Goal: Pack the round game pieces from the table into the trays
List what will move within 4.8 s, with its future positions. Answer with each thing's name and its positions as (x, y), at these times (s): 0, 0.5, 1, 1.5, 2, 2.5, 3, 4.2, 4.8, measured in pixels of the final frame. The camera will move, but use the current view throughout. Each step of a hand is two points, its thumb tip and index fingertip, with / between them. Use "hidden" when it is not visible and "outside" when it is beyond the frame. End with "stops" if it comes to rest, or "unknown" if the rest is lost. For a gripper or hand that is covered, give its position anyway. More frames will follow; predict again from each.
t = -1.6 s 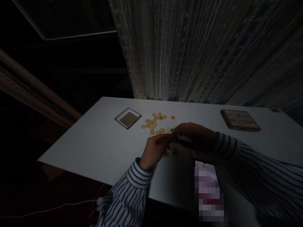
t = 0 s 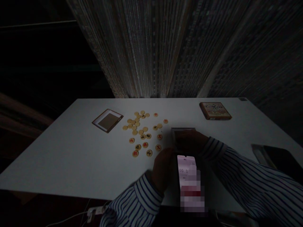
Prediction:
left hand: (174, 155)/(178, 155) (174, 155)/(178, 154) (175, 155)/(179, 152) (175, 155)/(179, 152) (176, 155)/(180, 153) (174, 155)/(179, 154) (175, 153)/(178, 151) (126, 136)/(128, 133) (136, 132)/(136, 126)

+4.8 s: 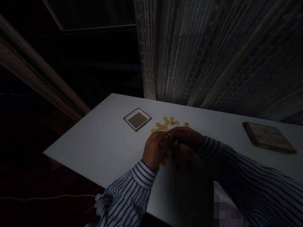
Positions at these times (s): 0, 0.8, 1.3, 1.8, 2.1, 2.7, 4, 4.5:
round wooden piece, black character: (169, 136) (150, 142) hidden hidden hidden (153, 142) hidden hidden
round wooden piece, black character: hidden (168, 135) (172, 134) (177, 135) (176, 137) hidden (175, 136) (175, 136)
left hand: (170, 140)/(170, 134) (151, 144)/(151, 139) (169, 140)/(168, 132) (177, 137)/(175, 135) (176, 137)/(172, 136) (195, 133)/(196, 125) (166, 123)/(165, 119) (173, 122)/(173, 117)
right hand: (169, 133)/(168, 136) (168, 140)/(168, 138) (171, 133)/(169, 136) (192, 136)/(190, 134) (193, 140)/(189, 138) (196, 125)/(194, 131) (179, 124)/(178, 121) (177, 118)/(175, 120)

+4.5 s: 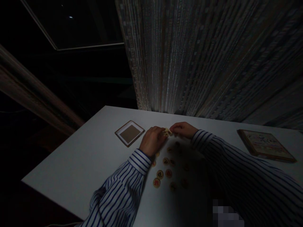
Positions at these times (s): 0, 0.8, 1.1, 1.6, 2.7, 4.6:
round wooden piece, red character: (169, 132) (181, 134) hidden hidden hidden hidden
round wooden piece, red character: hidden hidden hidden hidden (139, 160) (138, 169)
left hand: (166, 136)/(166, 130) (170, 142)/(169, 143) (170, 143)/(168, 142) (161, 140)/(161, 138) (139, 163)/(141, 158) (142, 152)/(141, 151)
right hand: (170, 131)/(168, 133) (178, 130)/(176, 132) (171, 129)/(169, 129) (164, 131)/(164, 128) (160, 139)/(157, 140) unknown

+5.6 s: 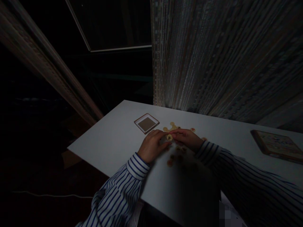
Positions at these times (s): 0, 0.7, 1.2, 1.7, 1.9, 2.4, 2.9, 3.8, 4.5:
round wooden piece, black character: (169, 137) (160, 161) stops
left hand: (169, 144)/(169, 135) (159, 165)/(159, 162) (162, 165)/(161, 157) (167, 143)/(166, 136) (169, 142)/(169, 137) (165, 139)/(164, 139) (166, 140)/(164, 138) (170, 124)/(169, 123) (170, 124)/(168, 122)
right hand: (170, 136)/(168, 135) (174, 134)/(171, 134) (164, 135)/(163, 135) (167, 135)/(165, 136) (169, 136)/(167, 137) (177, 127)/(176, 126) (172, 124)/(172, 122) (180, 123)/(178, 123) (175, 128)/(172, 126)

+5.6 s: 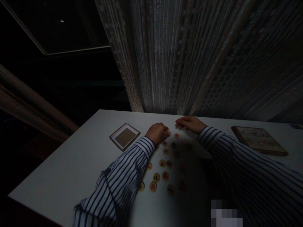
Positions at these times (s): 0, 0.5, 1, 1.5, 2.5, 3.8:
round wooden piece, black character: hidden hidden (147, 140) (137, 134) (144, 141) hidden
round wooden piece, red character: (149, 148) (149, 148) (149, 148) (149, 148) (149, 148) (156, 130)
left hand: (169, 133)/(168, 132) (167, 135)/(165, 132) (134, 133)/(137, 131) (133, 138)/(135, 133) (143, 144)/(143, 143) (158, 135)/(157, 129)
right hand: (177, 122)/(174, 124) (177, 128)/(175, 129) (150, 141)/(150, 140) (140, 134)/(140, 135) (157, 141)/(152, 142) (157, 129)/(156, 129)

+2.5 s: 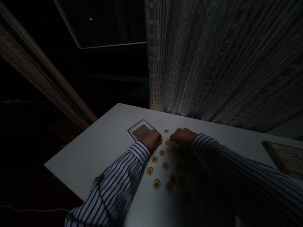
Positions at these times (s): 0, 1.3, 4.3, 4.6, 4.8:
round wooden piece, red character: (169, 143) (181, 131) hidden hidden hidden
left hand: (160, 143)/(160, 141) (182, 136)/(181, 131) (237, 226)/(238, 225) (211, 221)/(213, 217) (186, 213)/(186, 208)
right hand: (175, 142)/(169, 142) (182, 130)/(179, 130) unknown

